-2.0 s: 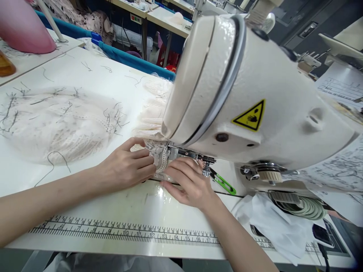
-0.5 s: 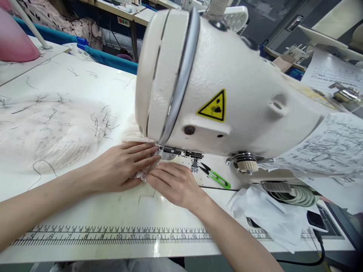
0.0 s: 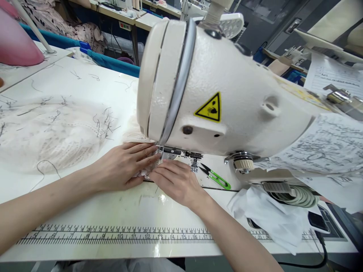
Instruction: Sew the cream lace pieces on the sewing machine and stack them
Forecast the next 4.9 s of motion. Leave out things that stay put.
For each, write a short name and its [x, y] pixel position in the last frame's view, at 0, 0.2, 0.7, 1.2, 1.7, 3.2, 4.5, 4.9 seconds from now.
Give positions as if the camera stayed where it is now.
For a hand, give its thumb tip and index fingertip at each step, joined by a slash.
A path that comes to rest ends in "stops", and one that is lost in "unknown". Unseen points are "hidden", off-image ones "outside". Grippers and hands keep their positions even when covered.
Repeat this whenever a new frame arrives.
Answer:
cream lace piece: [144, 148] [144, 148] [146, 146] [145, 143] [141, 142] [143, 138] stops
left hand: [145, 172]/[161, 156] [146, 172]/[161, 156] [145, 172]/[162, 156] [148, 170]/[162, 161] [148, 164]/[153, 163] [146, 160]/[157, 154] stops
right hand: [157, 172]/[151, 176] [161, 171]/[154, 175] [166, 166]/[160, 170] [168, 163]/[163, 161] [163, 164]/[155, 168] [164, 155]/[160, 152] [164, 162]/[164, 157] [164, 161]/[163, 156]

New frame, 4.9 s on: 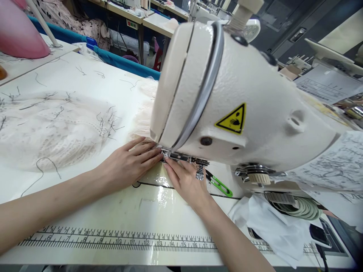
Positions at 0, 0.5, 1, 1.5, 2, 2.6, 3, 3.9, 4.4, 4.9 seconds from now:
cream lace piece: [146, 139] [145, 138] [145, 137] [144, 135] [142, 136] [144, 135] [145, 135] [149, 131] [152, 139] [152, 139]
cream lace piece: [54, 131] [54, 131] [54, 131] [54, 131] [54, 131] [54, 131] [54, 131] [54, 131] [59, 127] outside
left hand: [148, 162]/[162, 157] [148, 162]/[163, 158] [148, 161]/[161, 156] [151, 160]/[159, 157] [151, 161]/[160, 155] [152, 162]/[160, 152] [152, 161]/[159, 154] [137, 122]/[152, 119] [75, 137]/[78, 141] outside
right hand: [167, 165]/[166, 158] [167, 165]/[167, 158] [167, 165]/[167, 159] [165, 166]/[164, 159] [165, 167]/[164, 159] [162, 168]/[163, 156] [166, 165]/[166, 156] [176, 159]/[179, 166] [174, 159]/[177, 161] [174, 157]/[176, 155]

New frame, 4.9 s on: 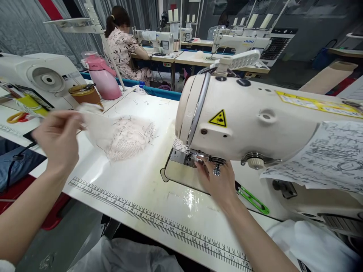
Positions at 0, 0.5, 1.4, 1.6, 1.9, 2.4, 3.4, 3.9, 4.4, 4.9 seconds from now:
cream lace piece: [98, 127] [155, 190] [167, 188] [168, 189] [170, 183] [173, 180] [171, 178] [171, 170] [176, 166] [176, 165]
left hand: [86, 113]/[95, 114] [163, 160]/[167, 165] [160, 155]/[158, 157] [174, 176]/[180, 169] [181, 176]/[188, 164] [181, 172]/[189, 164] [183, 171]/[190, 163] [153, 206]/[167, 208] [178, 181]/[177, 178] [174, 173]/[178, 177]
right hand: [197, 161]/[200, 160] [200, 160]/[200, 162] [200, 172]/[191, 176] [200, 170]/[190, 170] [196, 169]/[188, 164] [198, 171]/[191, 158] [199, 170]/[190, 161] [195, 179]/[187, 184] [187, 179]/[186, 183] [188, 178]/[184, 179]

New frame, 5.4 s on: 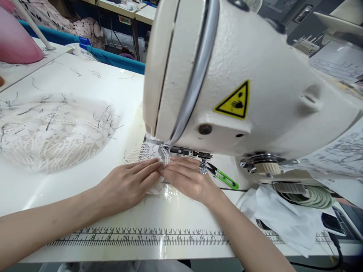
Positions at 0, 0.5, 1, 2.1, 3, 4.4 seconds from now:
cream lace piece: [149, 162] [151, 158] [147, 153] [147, 149] [150, 147] [149, 143]
left hand: [151, 180]/[161, 173] [154, 178]/[160, 172] [146, 170]/[154, 170] [151, 171]/[164, 158] [153, 168]/[165, 161] [147, 163]/[159, 156]
right hand: [167, 175]/[161, 174] [169, 170]/[162, 173] [162, 172]/[155, 174] [171, 165]/[163, 164] [172, 159]/[165, 156] [164, 166]/[158, 169]

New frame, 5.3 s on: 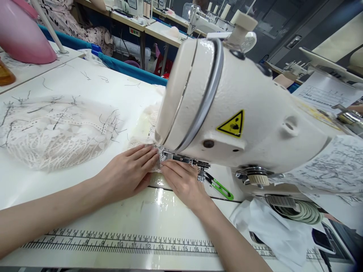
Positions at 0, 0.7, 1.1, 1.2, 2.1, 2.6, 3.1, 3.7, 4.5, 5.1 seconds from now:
left hand: [153, 171]/[160, 160] [158, 172]/[163, 162] [154, 174]/[165, 170] [154, 173]/[164, 169] [150, 170]/[164, 163] [153, 168]/[163, 161] stops
right hand: [168, 169]/[161, 171] [172, 166]/[166, 163] [172, 167]/[166, 163] [172, 167]/[165, 165] [166, 169]/[159, 173] [170, 168]/[161, 170] [170, 166]/[162, 163] [168, 162]/[165, 157] [162, 172]/[161, 161] [164, 168]/[164, 158]

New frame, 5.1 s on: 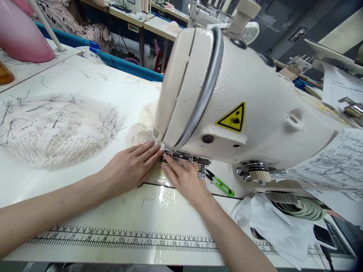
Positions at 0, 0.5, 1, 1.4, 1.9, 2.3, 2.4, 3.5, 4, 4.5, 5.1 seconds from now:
cream lace piece: [145, 136] [147, 135] [151, 133] [156, 142] [156, 142] [156, 142] [156, 142] [156, 142] hidden hidden hidden
cream lace piece: [57, 131] [57, 131] [57, 131] [58, 128] [153, 204] [146, 199] [146, 196] [147, 186] [149, 179] [150, 167] [155, 162]
left hand: [153, 166]/[163, 156] [154, 159]/[159, 150] [133, 129]/[147, 121] [94, 155]/[101, 149] [148, 202]/[163, 190] [153, 182]/[165, 167] [155, 179]/[166, 165] [156, 171]/[166, 159] [154, 187]/[167, 176] unknown
right hand: [164, 166]/[165, 156] [173, 160]/[169, 154] [175, 160]/[172, 158] [174, 160]/[172, 157] [176, 168]/[160, 164] [178, 169]/[164, 167] [178, 169]/[164, 166] [175, 168]/[166, 160] [177, 169]/[164, 165] [172, 176]/[163, 177] [171, 172]/[164, 173]

